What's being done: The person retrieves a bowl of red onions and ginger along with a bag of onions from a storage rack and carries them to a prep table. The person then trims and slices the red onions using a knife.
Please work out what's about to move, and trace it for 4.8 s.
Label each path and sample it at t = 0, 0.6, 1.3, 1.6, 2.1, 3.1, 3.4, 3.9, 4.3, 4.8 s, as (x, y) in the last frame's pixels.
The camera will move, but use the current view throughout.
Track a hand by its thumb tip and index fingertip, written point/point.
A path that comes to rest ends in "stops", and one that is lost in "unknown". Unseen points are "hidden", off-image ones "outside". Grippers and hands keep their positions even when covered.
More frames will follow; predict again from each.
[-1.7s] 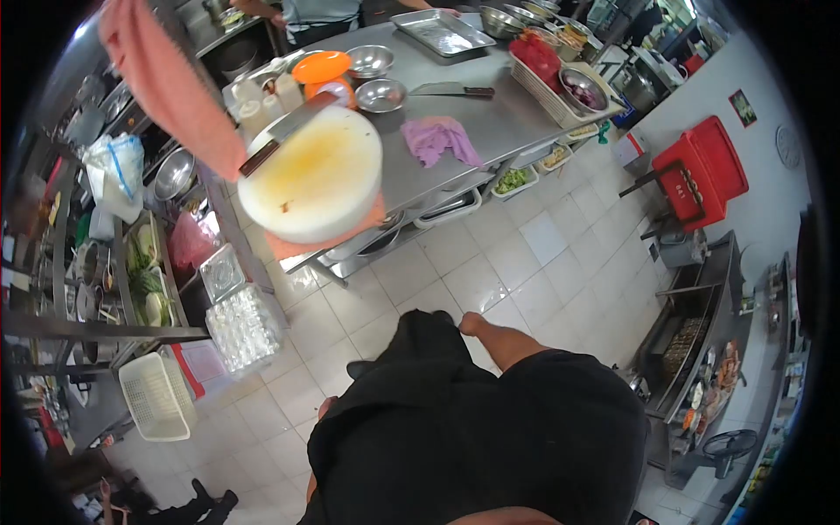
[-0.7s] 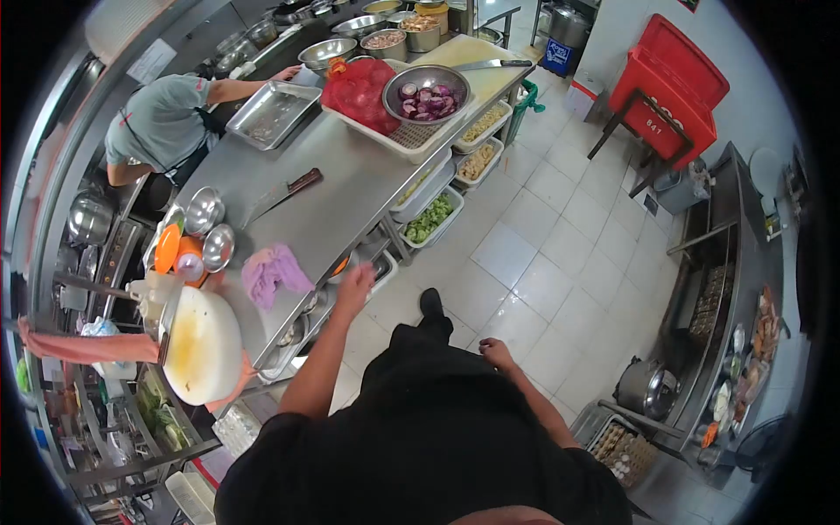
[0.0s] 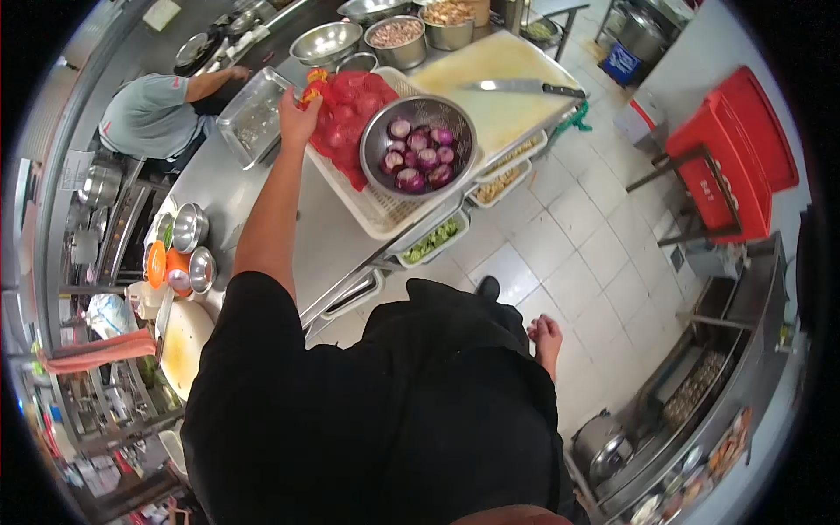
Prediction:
red mesh bag of onions: (344, 115) (348, 128) (348, 79) (333, 62) (338, 68) (488, 34) (501, 31) (497, 33) (492, 41) (486, 42)
steel colander of peeled onions: (417, 147) (415, 164) (424, 167) (440, 184) (397, 176) stops
white plastic basket: (381, 177) (381, 177) (381, 177) (381, 177) (394, 207) (369, 164) stops
black-handled chef's knife: (522, 87) (522, 87) (522, 87) (522, 87) (522, 87) (562, 100) (558, 60) (486, 58) (491, 79) (472, 74)
left hand: (320, 97)/(291, 86) (324, 106)/(306, 108) (284, 74)/(272, 73) (199, 57)/(180, 61) (197, 58)/(183, 57) (416, 26)/(403, 18) (436, 22)/(424, 15) (447, 30)/(433, 22) (444, 36)/(430, 28) (440, 42)/(425, 37)
right hand: (542, 318)/(540, 314) (461, 147)/(468, 137) (477, 161)/(473, 147) (477, 168)/(473, 155) (441, 169)/(440, 163) (592, 132)/(590, 124) (581, 91)/(577, 93) (495, 85)/(492, 89) (494, 94)/(486, 93) (476, 91)/(475, 97)

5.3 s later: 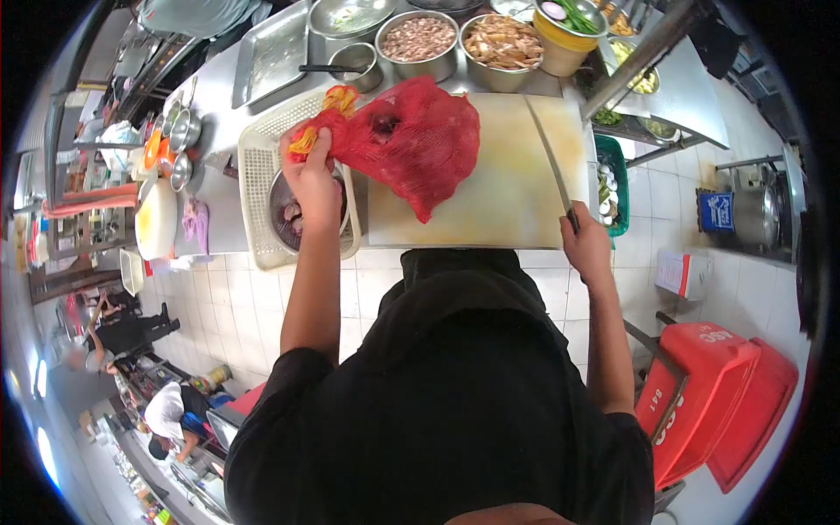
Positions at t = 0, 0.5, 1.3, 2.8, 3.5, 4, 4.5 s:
red mesh bag of onions: (415, 142) (414, 116) (410, 153) (402, 154) (410, 142) stops
black-handled chef's knife: (554, 171) (537, 157) (537, 157) (537, 157) (537, 157) (541, 156) (575, 209)
red onion: hidden hidden hidden (417, 146) (459, 217) (455, 212) (511, 213)
left hand: (326, 126)/(312, 119) (318, 122)/(309, 114) (352, 177)/(343, 174) (369, 221)/(339, 196) (443, 241)/(431, 191) (467, 231)/(459, 195) (518, 224)/(505, 198)
right hand: (563, 218)/(570, 209) (399, 158)/(388, 139) (459, 144)/(462, 129) (418, 158)/(406, 129) (465, 218)/(461, 195) (556, 206)/(571, 186) (582, 248)/(587, 240)

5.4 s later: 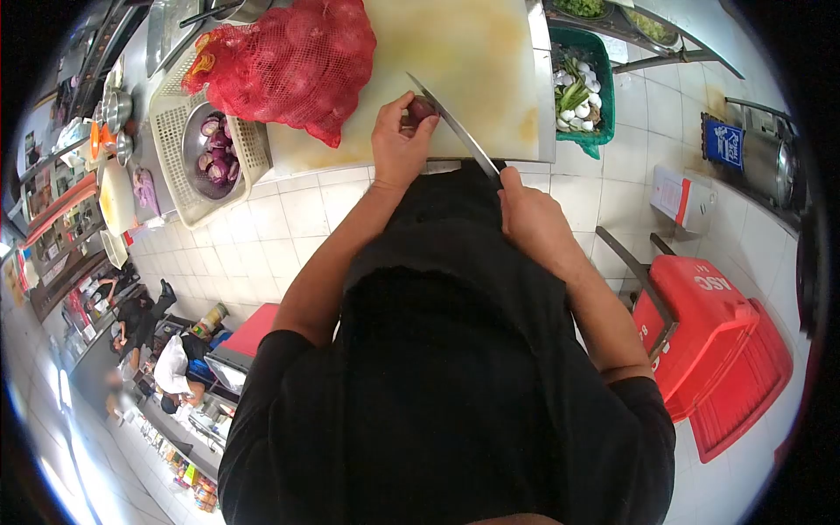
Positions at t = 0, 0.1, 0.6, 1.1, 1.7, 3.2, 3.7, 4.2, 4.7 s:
black-handled chef's knife: (462, 134) (476, 132) (448, 119) (478, 165) (481, 192) (462, 172) (466, 164) (482, 145) (496, 173)
red onion: (420, 112) (431, 109) (418, 109) (417, 139) (415, 133) (409, 128) (403, 123) (441, 126) (439, 141)
left hand: (434, 119)/(414, 95) (444, 119)/(425, 94) (433, 119)/(414, 94) (414, 146)/(405, 125) (418, 129)/(404, 116) (408, 120)/(403, 114) (403, 122)/(390, 107) (440, 134)/(429, 115) (430, 146)/(424, 127)
right hand: (504, 194)/(513, 189) (511, 194)/(519, 189) (490, 182)/(496, 175) (489, 188)/(494, 182) (495, 208)/(503, 202) (470, 180)/(471, 172) (467, 160)/(462, 165) (482, 124)/(461, 143) (488, 135)/(475, 167)

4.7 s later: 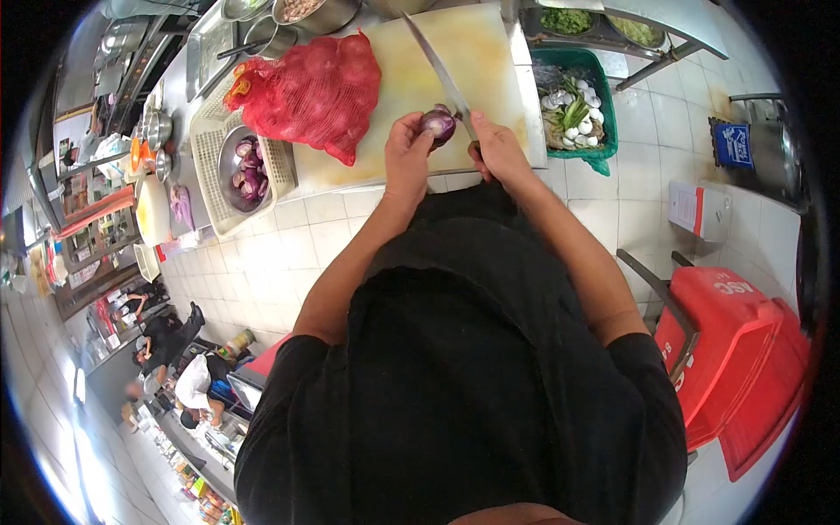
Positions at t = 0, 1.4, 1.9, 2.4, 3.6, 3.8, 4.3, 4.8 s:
black-handled chef's knife: (449, 87) (437, 67) (451, 88) (427, 84) (439, 77) (429, 82) (434, 88) (445, 79)
left hand: (428, 131)/(422, 115) (435, 132)/(419, 108) (417, 127)/(419, 107) (411, 126)/(429, 113) (417, 118)/(443, 116) (426, 124)/(444, 115) (430, 122)/(442, 110) (434, 128)/(441, 112)
right hand: (477, 110)/(473, 145) (472, 103)/(460, 146) (480, 102)/(470, 127) (470, 111)/(440, 110) (470, 102)/(446, 122) (461, 94)/(449, 128) (473, 103)/(477, 152) (481, 96)/(482, 143)

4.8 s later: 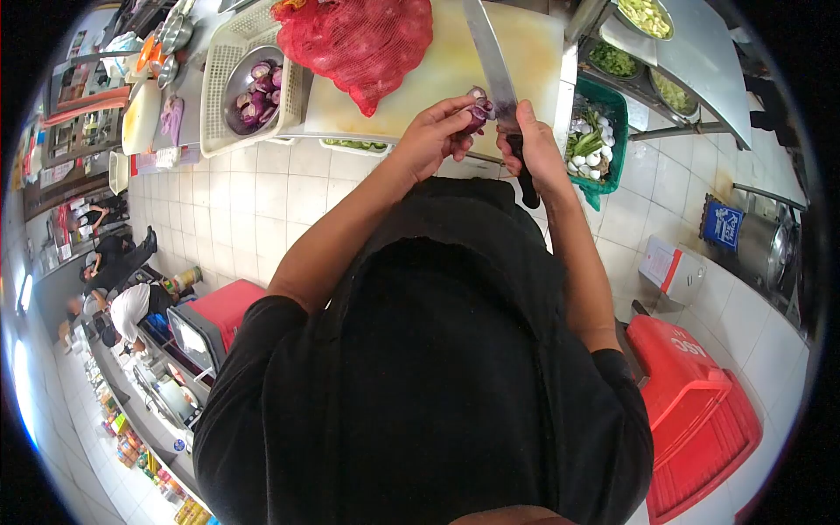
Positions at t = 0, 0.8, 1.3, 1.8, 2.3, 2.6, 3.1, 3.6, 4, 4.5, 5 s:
black-handled chef's knife: (496, 74) (497, 77) (464, 80) (483, 72) (500, 75) (509, 73) (454, 80) (500, 79) (451, 85) (471, 86) (465, 82)
red onion: (475, 114) (463, 118) (461, 117) (463, 117) (461, 117) (459, 122) (458, 118) (466, 120) (466, 119) (460, 118) (460, 115)
right hand: (524, 101)/(507, 143) (511, 92)/(505, 130) (495, 100)/(482, 133) (504, 92)/(497, 133) (511, 88)/(505, 126) (521, 84)/(510, 113) (486, 100)/(485, 132) (515, 91)/(506, 121) (488, 105)/(486, 136) (498, 100)/(500, 139) (492, 101)/(492, 137)

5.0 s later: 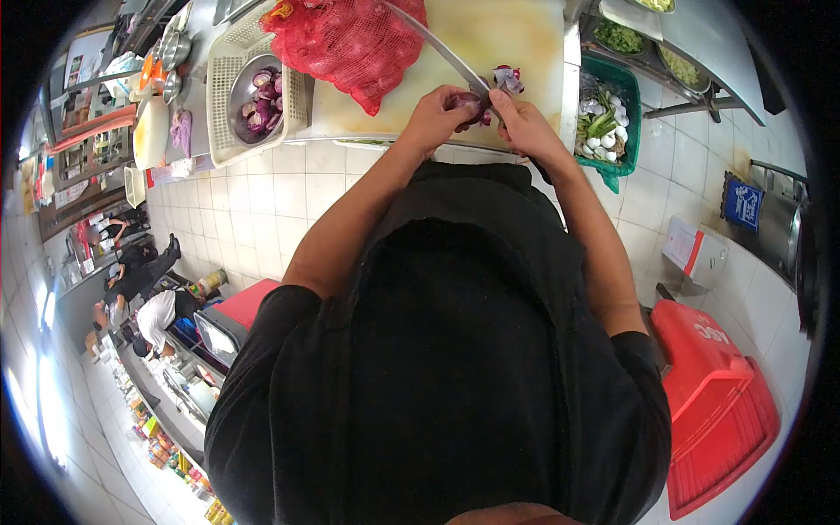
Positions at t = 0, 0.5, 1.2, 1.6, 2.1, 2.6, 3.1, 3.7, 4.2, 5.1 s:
black-handled chef's knife: (467, 74) (470, 75) (474, 77) (458, 73) (488, 70) (453, 77) (508, 57) (464, 74) (505, 67) (496, 111)
red onion: (466, 106) (470, 110) (479, 116) (469, 108) (479, 107) (469, 110) (459, 100) (462, 104) (451, 97) (409, 77)
left hand: (476, 107)/(473, 99) (476, 113)/(475, 101) (483, 122)/(480, 104) (478, 113)/(473, 99) (483, 116)/(476, 101) (481, 116)/(472, 102) (464, 103)/(456, 89) (469, 106)/(460, 94) (451, 99)/(447, 87) (405, 78)/(402, 67)
right hand: (496, 91)/(500, 127) (501, 93)/(489, 106) (502, 96)/(509, 132) (496, 89)/(494, 116) (510, 85)/(514, 121) (486, 94)/(487, 117) (522, 72)/(520, 114) (487, 88)/(483, 120) (516, 76)/(509, 112) (530, 146)/(524, 162)

